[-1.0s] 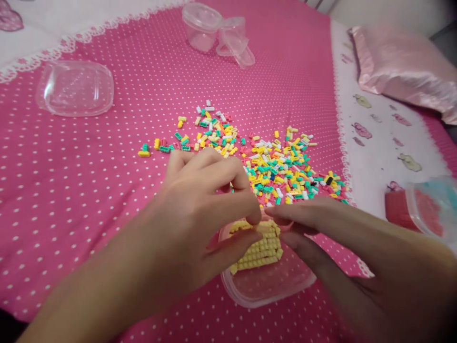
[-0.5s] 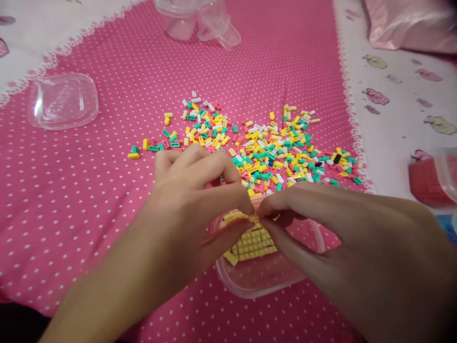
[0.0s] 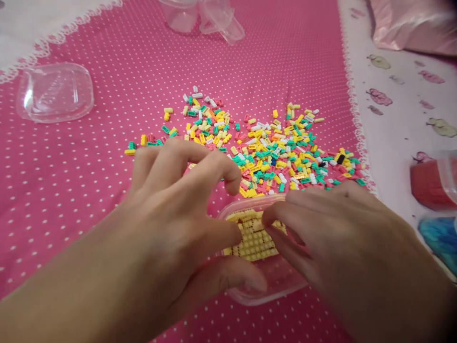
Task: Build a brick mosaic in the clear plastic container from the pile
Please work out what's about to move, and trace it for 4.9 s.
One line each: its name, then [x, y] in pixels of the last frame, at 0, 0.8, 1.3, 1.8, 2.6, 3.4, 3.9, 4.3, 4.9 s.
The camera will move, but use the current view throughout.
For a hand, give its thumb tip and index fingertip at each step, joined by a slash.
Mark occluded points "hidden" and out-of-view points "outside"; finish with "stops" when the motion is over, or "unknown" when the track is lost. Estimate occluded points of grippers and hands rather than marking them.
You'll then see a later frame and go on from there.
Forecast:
small pale yellow brick: [258, 225] [248, 224] [248, 224] [249, 224] hidden hidden hidden hidden hidden
small pale yellow brick: hidden hidden hidden hidden hidden hidden [255, 196] [274, 222] [260, 220]
left hand: [255, 255]/[232, 240] [267, 237]/[230, 231] [265, 236]/[234, 234] [265, 237]/[232, 233] [213, 165]/[220, 163] [222, 160]/[218, 170] [245, 193]/[251, 198] [263, 210]/[254, 217] [274, 268]/[257, 229]
right hand: [283, 229]/[280, 245] [281, 228]/[262, 238] [277, 231]/[262, 241] [274, 229]/[255, 236] [288, 172]/[275, 174] [293, 151]/[272, 145] [268, 196]/[258, 204] [292, 219]/[282, 231] [282, 218]/[277, 234]

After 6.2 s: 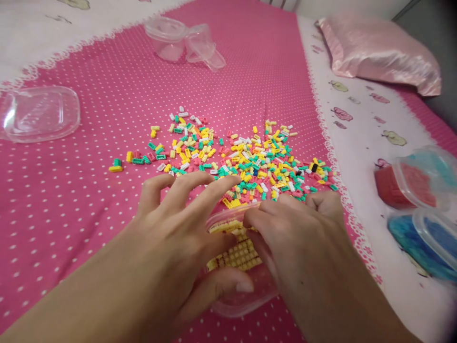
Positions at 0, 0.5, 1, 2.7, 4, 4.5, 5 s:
left hand: [238, 260]/[235, 241] [237, 259]/[234, 243] [233, 228]/[230, 234] [232, 217]/[231, 231] [235, 230]/[236, 250] [231, 225]/[237, 245] [235, 226]/[239, 245]
right hand: [258, 228]/[253, 244] [265, 225]/[257, 245] [269, 223]/[254, 238] [266, 217]/[263, 237] [266, 220]/[263, 243] stops

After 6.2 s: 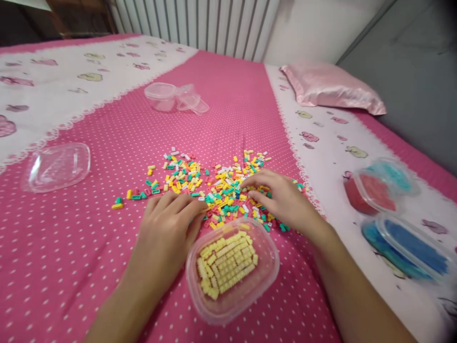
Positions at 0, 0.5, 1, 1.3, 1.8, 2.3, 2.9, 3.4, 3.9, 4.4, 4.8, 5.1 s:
small pale yellow brick: hidden hidden [246, 195] [248, 198] [232, 222] [236, 236] [240, 242] [236, 241] stops
left hand: [206, 213]/[207, 213] [196, 207]/[195, 205] [193, 207]/[195, 207] [201, 210]/[206, 205] [212, 227]/[223, 229] [231, 229]/[234, 235] [228, 259]/[230, 256] [231, 252]/[232, 246] [233, 254]/[230, 250] [228, 253]/[228, 249] stops
right hand: [250, 191]/[242, 189] [268, 177]/[257, 175] [251, 197]/[248, 199] [251, 201]/[244, 201] [225, 233]/[230, 229] [242, 230]/[236, 234] [246, 235]/[249, 247] [247, 237]/[248, 248] [243, 234]/[246, 244] [242, 234]/[246, 249] [244, 234]/[244, 246] [243, 234]/[243, 247]

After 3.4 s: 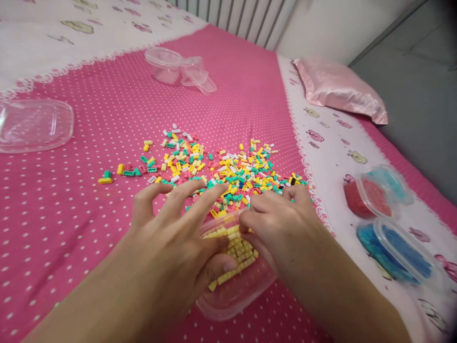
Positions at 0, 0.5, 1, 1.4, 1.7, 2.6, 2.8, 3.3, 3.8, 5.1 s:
left hand: [237, 243]/[233, 236] [240, 245]/[231, 240] [232, 244]/[228, 239] [231, 241]/[226, 238] [235, 241]/[225, 240] [238, 243]/[226, 242] [237, 242]/[229, 242] [233, 238]/[231, 235] [229, 240]/[227, 245] [207, 222]/[223, 213]
right hand: [248, 228]/[250, 239] [244, 225]/[248, 235] [244, 224]/[248, 241] [245, 225]/[246, 237] [244, 224]/[244, 238] [240, 227]/[242, 240] [241, 227]/[241, 240] [265, 216]/[258, 223] [258, 227]/[253, 240] [268, 215]/[251, 214]

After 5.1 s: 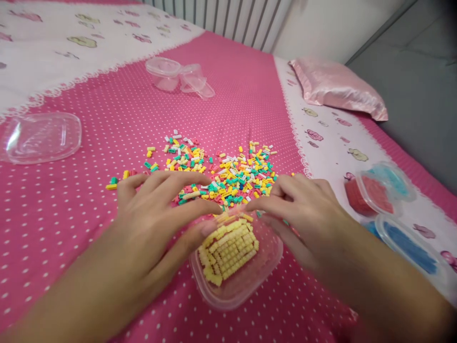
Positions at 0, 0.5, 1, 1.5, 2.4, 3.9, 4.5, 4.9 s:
small pale yellow brick: hidden hidden hidden hidden [252, 207] [246, 224] stops
left hand: [209, 223]/[224, 215] [187, 198]/[190, 195] [192, 201]/[199, 202] [197, 205]/[207, 205] [245, 256]/[231, 264] [251, 265]/[238, 272] stops
right hand: [268, 215]/[252, 215] [244, 183]/[233, 185] [235, 188]/[233, 189] [242, 181]/[240, 183] [254, 208]/[248, 209] [251, 218]/[244, 225] [251, 215]/[246, 224] [250, 213]/[245, 224]

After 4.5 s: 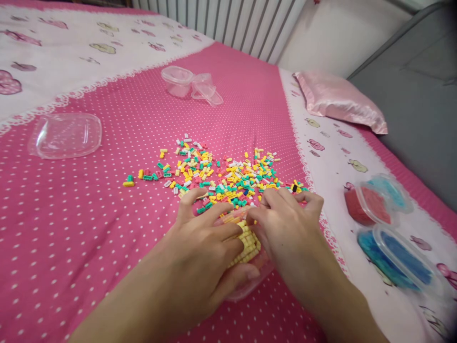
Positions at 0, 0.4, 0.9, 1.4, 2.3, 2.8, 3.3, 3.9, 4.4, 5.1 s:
left hand: [256, 262]/[243, 267] [256, 262]/[242, 268] [256, 258]/[243, 267] [201, 208]/[205, 206] [192, 197]/[193, 199] [188, 195]/[189, 198] [171, 188]/[183, 180] [195, 189]/[201, 187] [200, 181]/[200, 187] [195, 188]/[198, 192]
right hand: [255, 217]/[250, 225] [254, 215]/[250, 225] [269, 227]/[259, 233] [262, 201]/[252, 198] [230, 248]/[229, 250] [235, 249]/[230, 261] [263, 180]/[251, 173] [245, 193]/[235, 190] [249, 189]/[243, 185] [258, 178]/[253, 176]

